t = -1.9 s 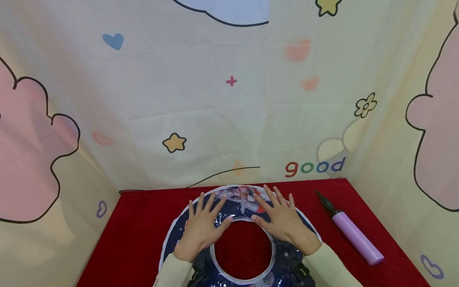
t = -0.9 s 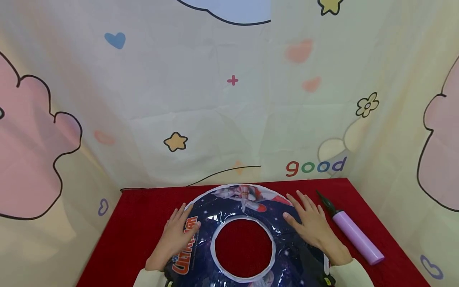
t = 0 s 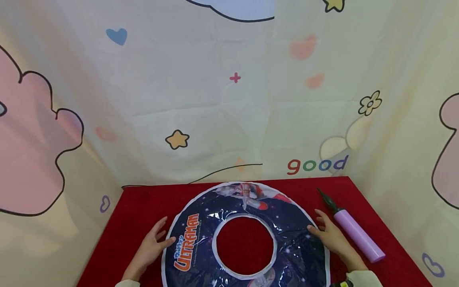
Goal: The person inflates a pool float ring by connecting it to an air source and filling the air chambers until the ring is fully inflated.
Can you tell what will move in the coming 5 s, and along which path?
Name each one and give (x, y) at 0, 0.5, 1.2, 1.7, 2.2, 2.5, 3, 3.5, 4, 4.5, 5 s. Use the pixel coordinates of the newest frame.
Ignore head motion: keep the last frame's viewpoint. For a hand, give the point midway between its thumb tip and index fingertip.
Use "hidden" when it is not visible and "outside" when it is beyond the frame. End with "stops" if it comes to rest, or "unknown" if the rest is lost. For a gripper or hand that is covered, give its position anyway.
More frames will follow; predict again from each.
inflatable swim ring, navy printed and white: (245, 245) (245, 245) (245, 245) (244, 236) (243, 232) (244, 230) (244, 229) (244, 242) (245, 248) stops
left hand: (177, 221) (174, 224) (182, 233) (180, 225) (178, 223) (178, 222) (177, 221) (175, 222) (176, 217) (177, 217) (179, 222)
right hand: (308, 213) (310, 215) (305, 216) (308, 209) (307, 207) (308, 207) (312, 207) (315, 210) (314, 209) (315, 204) (312, 215)

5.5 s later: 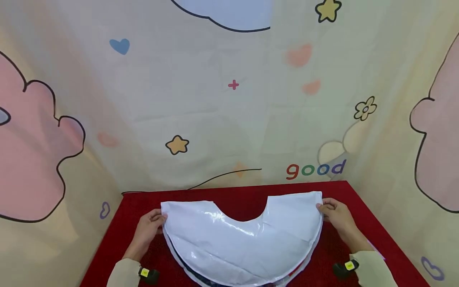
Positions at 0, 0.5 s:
inflatable swim ring, navy printed and white: (242, 238) (244, 186)
left hand: (174, 208) (169, 178)
right hand: (314, 198) (319, 166)

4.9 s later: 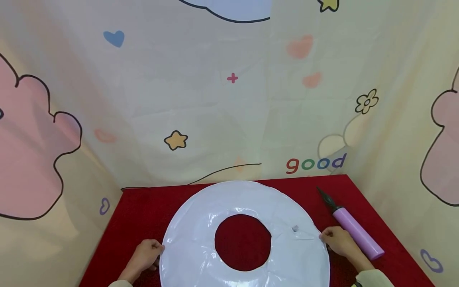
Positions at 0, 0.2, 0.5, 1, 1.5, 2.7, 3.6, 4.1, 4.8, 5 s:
inflatable swim ring, navy printed and white: (244, 241) (234, 242) (217, 244) (197, 245) stops
left hand: (170, 243) (161, 246) (146, 249) (128, 251) (139, 230) (250, 222) (252, 228) stops
right hand: (317, 231) (309, 231) (294, 232) (277, 231) (277, 232) (259, 220) (254, 226) stops

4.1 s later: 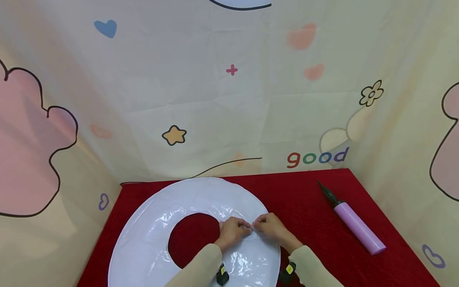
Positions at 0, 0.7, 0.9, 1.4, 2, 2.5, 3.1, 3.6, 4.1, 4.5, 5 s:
purple hand pump with black nozzle: (354, 222) (354, 222) (354, 222) (354, 222) (354, 222) (354, 222) (354, 221) (353, 220) (346, 215) (330, 214) (312, 227)
right hand: (256, 221) (255, 220) (254, 221) (256, 219) (275, 207) (323, 200) (339, 206) (338, 205) (326, 202) (309, 205) (296, 221)

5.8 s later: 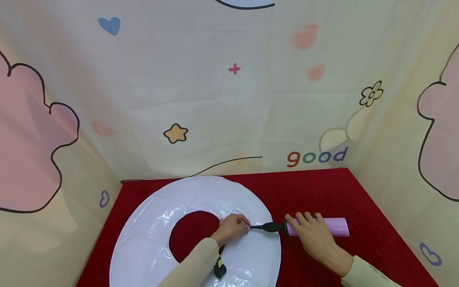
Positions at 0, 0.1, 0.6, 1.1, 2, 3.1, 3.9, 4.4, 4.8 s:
purple hand pump with black nozzle: (307, 227) (307, 226) (304, 217) (302, 213) (300, 206) (289, 196) (293, 200) (295, 201) (291, 198)
right hand: (292, 222) (292, 222) (290, 218) (290, 216) (288, 209) (280, 204) stops

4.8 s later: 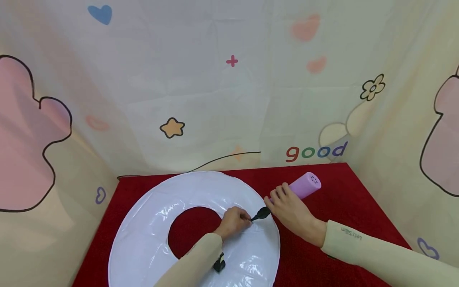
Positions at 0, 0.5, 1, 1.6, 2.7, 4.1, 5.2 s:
purple hand pump with black nozzle: (290, 195) (291, 195) (293, 195) (298, 199) (302, 204) (320, 188) (326, 188)
left hand: (252, 216) (252, 216) (252, 216) (254, 215) (277, 210) stops
right hand: (279, 203) (279, 202) (281, 203) (283, 204) (297, 201) (320, 182) unknown

